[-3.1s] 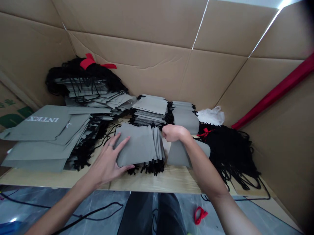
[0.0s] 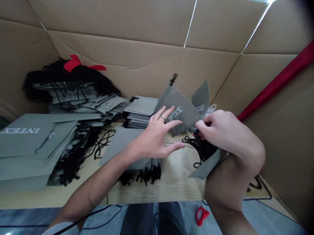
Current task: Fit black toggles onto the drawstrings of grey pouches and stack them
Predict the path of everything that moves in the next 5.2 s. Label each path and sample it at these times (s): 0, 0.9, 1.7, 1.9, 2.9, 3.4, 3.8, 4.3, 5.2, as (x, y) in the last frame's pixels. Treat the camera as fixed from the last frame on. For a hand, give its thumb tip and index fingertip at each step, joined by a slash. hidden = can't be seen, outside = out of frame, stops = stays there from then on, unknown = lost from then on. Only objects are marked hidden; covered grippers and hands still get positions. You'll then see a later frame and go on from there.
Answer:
grey INTEX drawstring pouch: (208, 165) (194, 179) (212, 179) (202, 173) (197, 169) (189, 159) (190, 162) (191, 165) (190, 174)
grey INTEX drawstring pouch: (201, 101) (191, 106) (169, 183) (146, 201) (148, 198) (170, 185) (169, 170) (170, 195) (124, 191)
grey INTEX drawstring pouch: (177, 112) (177, 150) (177, 150) (177, 150) (177, 150) (177, 150) (177, 150) (177, 150) hidden
left hand: (184, 146)/(182, 124) (179, 136)/(191, 134) (178, 141)/(164, 156) (178, 145)/(171, 156) (168, 142)/(170, 150) (169, 130)/(168, 145) (170, 130)/(171, 140) (164, 136)/(172, 135) (163, 140)/(165, 138)
right hand: (201, 125)/(207, 137) (188, 126)/(190, 145) (189, 138)/(189, 122) (177, 137)/(179, 137) (181, 130)/(181, 132) (175, 125)/(183, 121) (178, 129)/(176, 128) (177, 133)/(174, 132) (170, 136)/(172, 135)

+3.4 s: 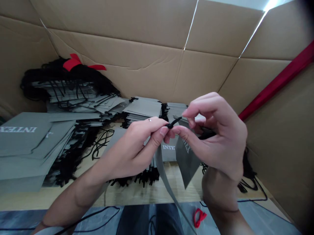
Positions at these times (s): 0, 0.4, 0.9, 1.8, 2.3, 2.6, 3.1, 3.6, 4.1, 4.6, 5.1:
grey INTEX drawstring pouch: (188, 160) (189, 163) (190, 166) (189, 175) (197, 179) (198, 175) (200, 172) (197, 168) (196, 164) (199, 164) (202, 167)
grey INTEX drawstring pouch: (169, 186) (168, 171) (169, 196) (123, 191) (131, 180) (134, 177) (135, 175) (134, 176) (133, 180) (136, 166) (137, 171)
left hand: (169, 131)/(168, 146) (170, 131)/(170, 141) (164, 137)/(171, 136) (162, 141)/(165, 139) (167, 144)/(169, 139) (167, 142)/(172, 138) (167, 142)/(171, 136) (179, 137)/(171, 127) (180, 138)/(173, 131) (183, 142)/(172, 134) (180, 149)/(175, 136)
right hand: (175, 127)/(183, 123) (178, 130)/(175, 129) (176, 134)/(173, 133) (169, 137)/(172, 136) (165, 131)/(170, 131) (163, 134)/(173, 130) (172, 131)/(175, 118) (173, 127)/(168, 122) (174, 128)/(169, 129) (173, 127)/(171, 126) (174, 129)/(176, 131)

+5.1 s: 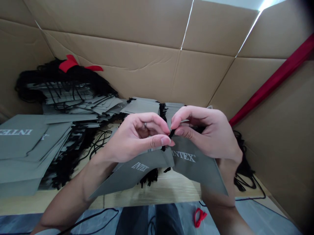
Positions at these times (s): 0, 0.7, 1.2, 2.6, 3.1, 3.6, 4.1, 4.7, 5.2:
grey INTEX drawstring pouch: (197, 166) (193, 171) (194, 171) (195, 178) (186, 172) (196, 176) (194, 174) (197, 171) (195, 167)
grey INTEX drawstring pouch: (132, 172) (137, 171) (131, 173) (144, 172) (145, 163) (121, 187) (148, 171) (133, 183) (147, 170)
left hand: (176, 149)/(170, 136) (168, 135)/(169, 131) (163, 136)/(165, 135) (162, 133)/(162, 136) (173, 149)/(167, 160) (166, 143)/(167, 155) (177, 149)/(172, 161) (169, 141)/(168, 153) (169, 135)/(166, 153)
right hand: (170, 129)/(172, 130) (176, 131)/(172, 132) (175, 133)/(173, 134) (172, 133)/(171, 134) (173, 131)/(175, 134) (162, 149)/(166, 140) (169, 151)/(178, 147) (173, 137)/(177, 130) (170, 136)/(175, 122)

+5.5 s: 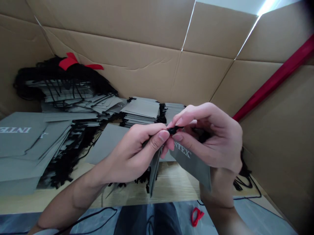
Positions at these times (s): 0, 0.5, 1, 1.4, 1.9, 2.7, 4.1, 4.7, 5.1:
grey INTEX drawstring pouch: (193, 163) (195, 166) (196, 169) (196, 168) (203, 175) (193, 183) (199, 175) (200, 175) (198, 176)
grey INTEX drawstring pouch: (153, 170) (161, 150) (167, 151) (168, 149) (170, 151) (158, 149) (146, 156) (143, 157) (142, 162)
left hand: (173, 135)/(168, 156) (170, 134)/(172, 131) (170, 134)/(174, 135) (167, 133)/(173, 136) (166, 139)/(172, 144) (164, 137)/(165, 138) (173, 150)/(164, 166) (172, 151)/(162, 168) (176, 155)/(156, 175)
right hand: (173, 135)/(178, 129) (177, 131)/(179, 131) (180, 132)/(178, 133) (179, 132)/(177, 132) (180, 135)/(177, 140) (174, 134)/(174, 135) (169, 166)/(176, 150) (168, 168)/(172, 145) (173, 169)/(178, 149)

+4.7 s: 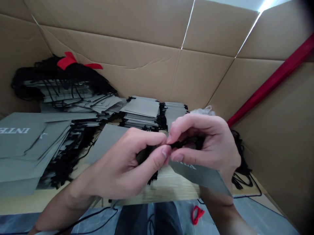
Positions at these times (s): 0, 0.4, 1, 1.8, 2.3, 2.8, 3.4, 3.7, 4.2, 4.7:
grey INTEX drawstring pouch: (201, 175) (199, 177) (200, 175) (201, 166) (204, 172) (195, 179) (191, 181) (191, 181) (199, 174) (199, 173)
grey INTEX drawstring pouch: (143, 157) (142, 162) (147, 160) (122, 186) (123, 186) (130, 184) (159, 169) (159, 169) (162, 162) (161, 158)
left hand: (172, 151)/(163, 168) (176, 154)/(156, 175) (176, 150)/(159, 173) (173, 140)/(165, 156) (170, 139)/(166, 155) (175, 140)/(168, 156) (180, 143)/(173, 156) (179, 143)/(173, 156) (172, 133)/(169, 150) (168, 133)/(166, 148)
right hand: (168, 168)/(172, 145) (173, 169)/(178, 149) (173, 156)/(179, 140) (169, 137)/(177, 133) (205, 105)/(188, 116) (230, 96)/(186, 115) (230, 93)/(189, 113) (228, 93)/(188, 113) (178, 133)/(182, 135) (177, 134)/(178, 135)

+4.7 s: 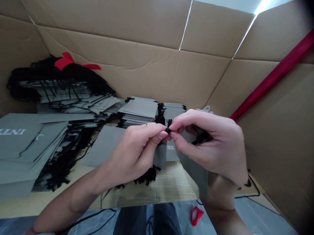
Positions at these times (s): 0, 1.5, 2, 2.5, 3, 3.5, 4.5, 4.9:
grey INTEX drawstring pouch: (195, 173) (191, 175) (195, 171) (193, 175) (191, 172) (182, 167) (182, 166) (190, 174)
grey INTEX drawstring pouch: (158, 159) (127, 173) (162, 152) (162, 160) (162, 149) (159, 143) (158, 131) (137, 181)
left hand: (165, 133)/(163, 148) (156, 129)/(164, 133) (159, 141)/(161, 141) (162, 141)/(163, 143) (157, 140)/(162, 137) (158, 137)/(161, 138) (165, 138)/(166, 133) (173, 146)/(171, 164)
right hand: (173, 134)/(174, 135) (167, 135)/(169, 135) (174, 134)/(170, 138) (173, 140)/(174, 142) (174, 131)/(171, 136) (171, 135)/(169, 140) (172, 132)/(174, 138) (167, 153)/(171, 131)

